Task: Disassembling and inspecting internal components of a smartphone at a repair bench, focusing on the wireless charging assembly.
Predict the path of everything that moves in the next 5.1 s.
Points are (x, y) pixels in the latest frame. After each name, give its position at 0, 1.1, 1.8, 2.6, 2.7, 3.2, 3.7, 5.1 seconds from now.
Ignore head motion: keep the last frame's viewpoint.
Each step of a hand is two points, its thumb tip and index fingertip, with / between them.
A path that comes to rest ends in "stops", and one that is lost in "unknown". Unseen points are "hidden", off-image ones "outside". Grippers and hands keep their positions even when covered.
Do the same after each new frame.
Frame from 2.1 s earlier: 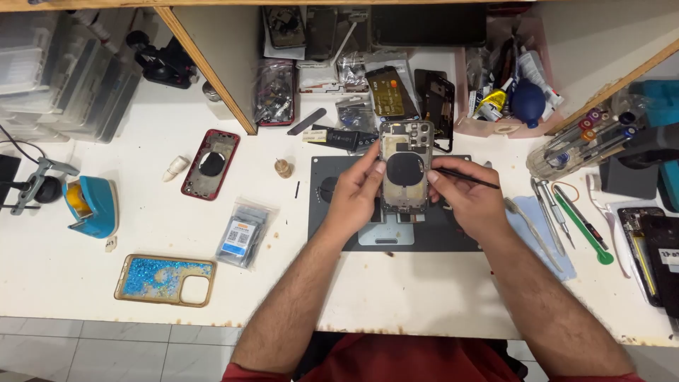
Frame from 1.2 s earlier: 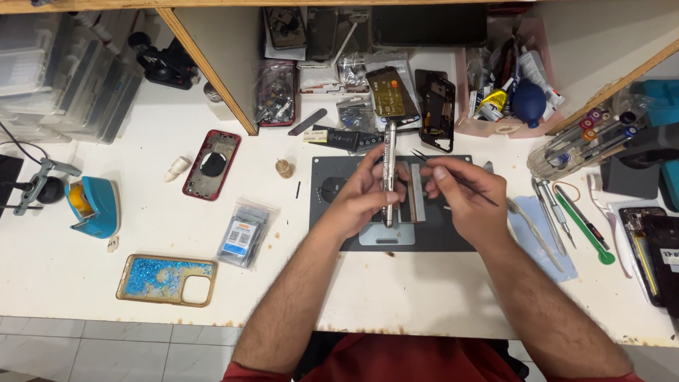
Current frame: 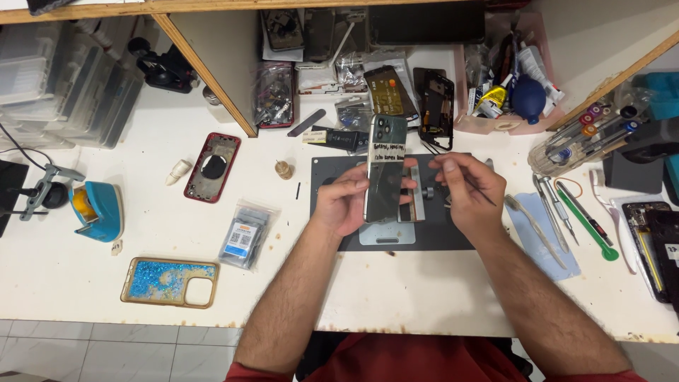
black tweezers: (463, 176) (441, 194) (440, 198) (430, 196) (431, 198) (430, 202) stops
left hand: (366, 185)/(402, 158) (346, 163)/(389, 152) (356, 154)/(392, 155) (353, 167)/(384, 161) (353, 167)/(385, 162) (352, 167)/(386, 164) (357, 165)/(398, 161) (353, 166)/(385, 169)
right hand: (448, 161)/(439, 159) (421, 182)/(420, 170) (418, 185)/(419, 173) (414, 183)/(409, 170) (416, 184)/(413, 170) (412, 185)/(409, 172) (420, 186)/(418, 172) (415, 187)/(415, 173)

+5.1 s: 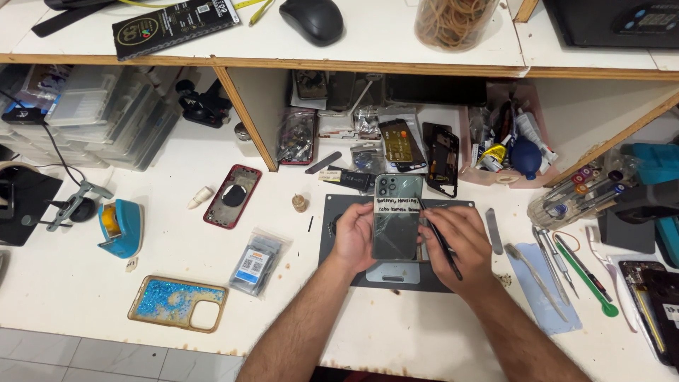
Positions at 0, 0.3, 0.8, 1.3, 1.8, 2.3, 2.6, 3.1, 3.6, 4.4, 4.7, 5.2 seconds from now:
dark green phone housing with handwritten label: (397, 218) (397, 218) (397, 216) (391, 210) (359, 199) (310, 227) (302, 250) (303, 257) stops
black tweezers: (441, 243) (428, 253) (426, 255) (439, 242) (460, 234) (406, 180) hidden hidden hidden hidden (378, 198) (355, 195)
small camera module: hidden hidden hidden hidden hidden (346, 242) (346, 242) (350, 216) (355, 187) (477, 193) (476, 195) (474, 198)
left hand: (368, 203)/(397, 208) (368, 202)/(397, 206) (369, 200)/(399, 205) (374, 192)/(407, 191) (358, 183)/(348, 179) (298, 216)/(300, 200) (287, 241)/(289, 223) (285, 245)/(289, 230) (288, 248)/(292, 232) (289, 251)/(297, 231) (286, 250)/(295, 231) (283, 247)/(293, 228)
right hand: (425, 226)/(426, 213) (408, 237)/(407, 223) (406, 238)/(402, 225) (421, 236)/(421, 221) (448, 216)/(436, 201) (403, 192)/(400, 207) (343, 223)/(340, 213) (352, 248)/(345, 240) (353, 204)/(349, 192) (476, 204)/(475, 192) (389, 203)/(387, 194) (334, 230)/(334, 225)

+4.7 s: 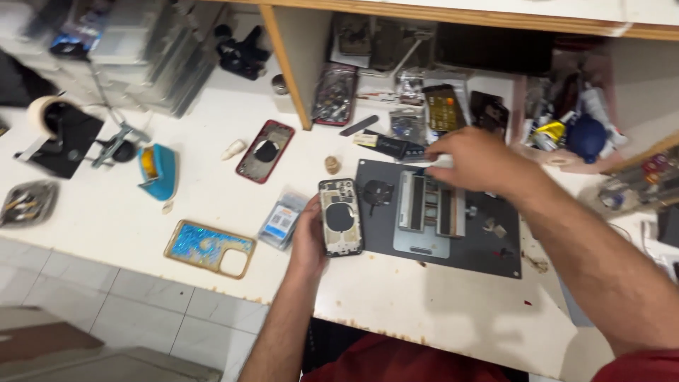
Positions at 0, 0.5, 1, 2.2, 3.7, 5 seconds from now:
dark green phone housing with handwritten label: (341, 218) (338, 216) (341, 210) (282, 175) (270, 142) (263, 150)
black tweezers: (422, 163) (399, 158) (374, 153) (507, 236) (508, 255) hidden
black wireless charging coil: (377, 193) (374, 197) (378, 179) (283, 170) (269, 148) (266, 149)
left hand: (319, 208)/(328, 190) (316, 204)/(327, 187) (320, 200)/(328, 183) (259, 182)/(263, 158) (282, 161)/(253, 147) (388, 193)/(381, 211)
right hand: (434, 170)/(432, 161) (368, 193)/(369, 188) (370, 166)/(369, 162) (480, 248)/(486, 251) (479, 265)/(480, 264) (417, 72)/(421, 61)

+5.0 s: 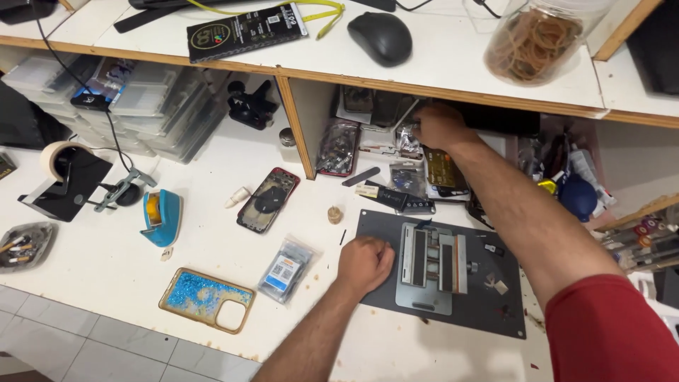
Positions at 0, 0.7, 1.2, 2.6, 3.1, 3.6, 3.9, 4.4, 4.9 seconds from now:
small shiny plastic parts bag: (410, 138) (405, 112) (403, 111) hidden hidden hidden hidden hidden hidden
thin white stick: (405, 115) hidden hidden (402, 116) (407, 113) (399, 110) (389, 106) (394, 132) (400, 159)
right hand: (412, 131)/(415, 121) (410, 91)/(425, 103) (408, 94)/(423, 96) (409, 128)/(411, 131) (404, 130)/(400, 128) (405, 125)/(395, 118) (394, 122)/(385, 116) (379, 135)/(380, 132) (410, 131)/(414, 133)

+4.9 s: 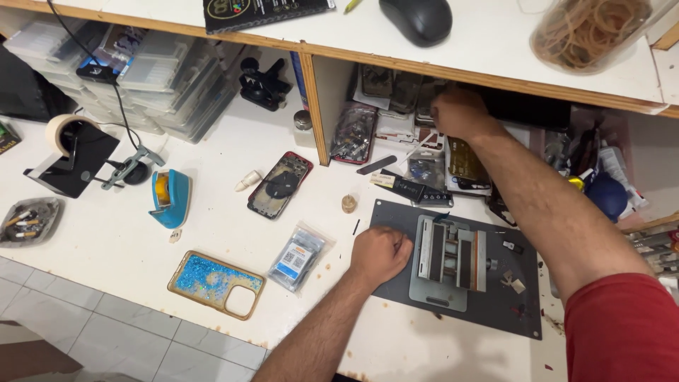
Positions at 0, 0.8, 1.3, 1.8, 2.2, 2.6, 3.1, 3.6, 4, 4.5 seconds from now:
black tweezers: hidden hidden hidden hidden hidden hidden hidden (478, 275) (455, 319) (475, 280)
white phone screen assembly: hidden hidden hidden hidden hidden hidden (442, 136) (458, 204) (438, 238) (447, 246)
silver phone housing with charging coil: hidden hidden hidden hidden hidden hidden (441, 140) (456, 208) (436, 243) (446, 251)
left hand: (404, 239)/(395, 256) (403, 239)/(395, 257) (404, 239)/(395, 258) (403, 239)/(395, 258) (404, 239)/(396, 257) (403, 239)/(395, 256) (402, 237)/(395, 253) (406, 230)/(410, 235) (412, 236)/(422, 249) (421, 237)/(432, 237)
right hand: (433, 118)/(436, 120) (435, 130)/(443, 126) (433, 123)/(442, 118) (425, 111)/(435, 108) (429, 116)/(434, 115) (431, 127)/(429, 121) (459, 170)/(455, 164) (475, 248)/(483, 257) (455, 287)/(458, 291) (498, 257)/(498, 236)

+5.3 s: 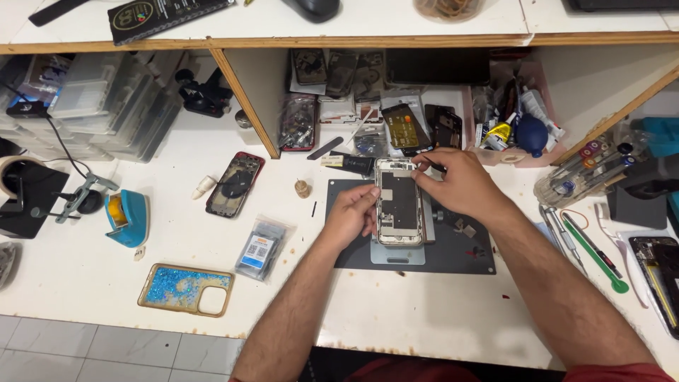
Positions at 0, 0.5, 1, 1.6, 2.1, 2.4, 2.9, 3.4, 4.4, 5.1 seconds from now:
black tweezers: (435, 166) (433, 151) (467, 139) (501, 135) (507, 136) (514, 140) (508, 141) (495, 154) (489, 186) (483, 192)
white phone screen assembly: (399, 201) (398, 202) (414, 178) (449, 158) (454, 163) (459, 167) (452, 172) (441, 183) (262, 167) (232, 185)
left hand: (374, 193)/(385, 191) (374, 194)/(385, 193) (372, 193)/(385, 195) (370, 192)/(383, 193) (374, 190)/(382, 186) (380, 192)/(383, 184) (377, 193)/(376, 189) (382, 192)/(375, 185) (242, 165)/(247, 151) (222, 181)/(212, 176)
right hand: (417, 175)/(413, 161) (410, 167)/(411, 159) (432, 155)/(432, 138) (467, 137)/(470, 119) (471, 141)/(474, 125) (479, 145)/(481, 128) (472, 152)/(474, 135) (461, 163)/(464, 147) (453, 191)/(452, 182) (449, 200)/(448, 190)

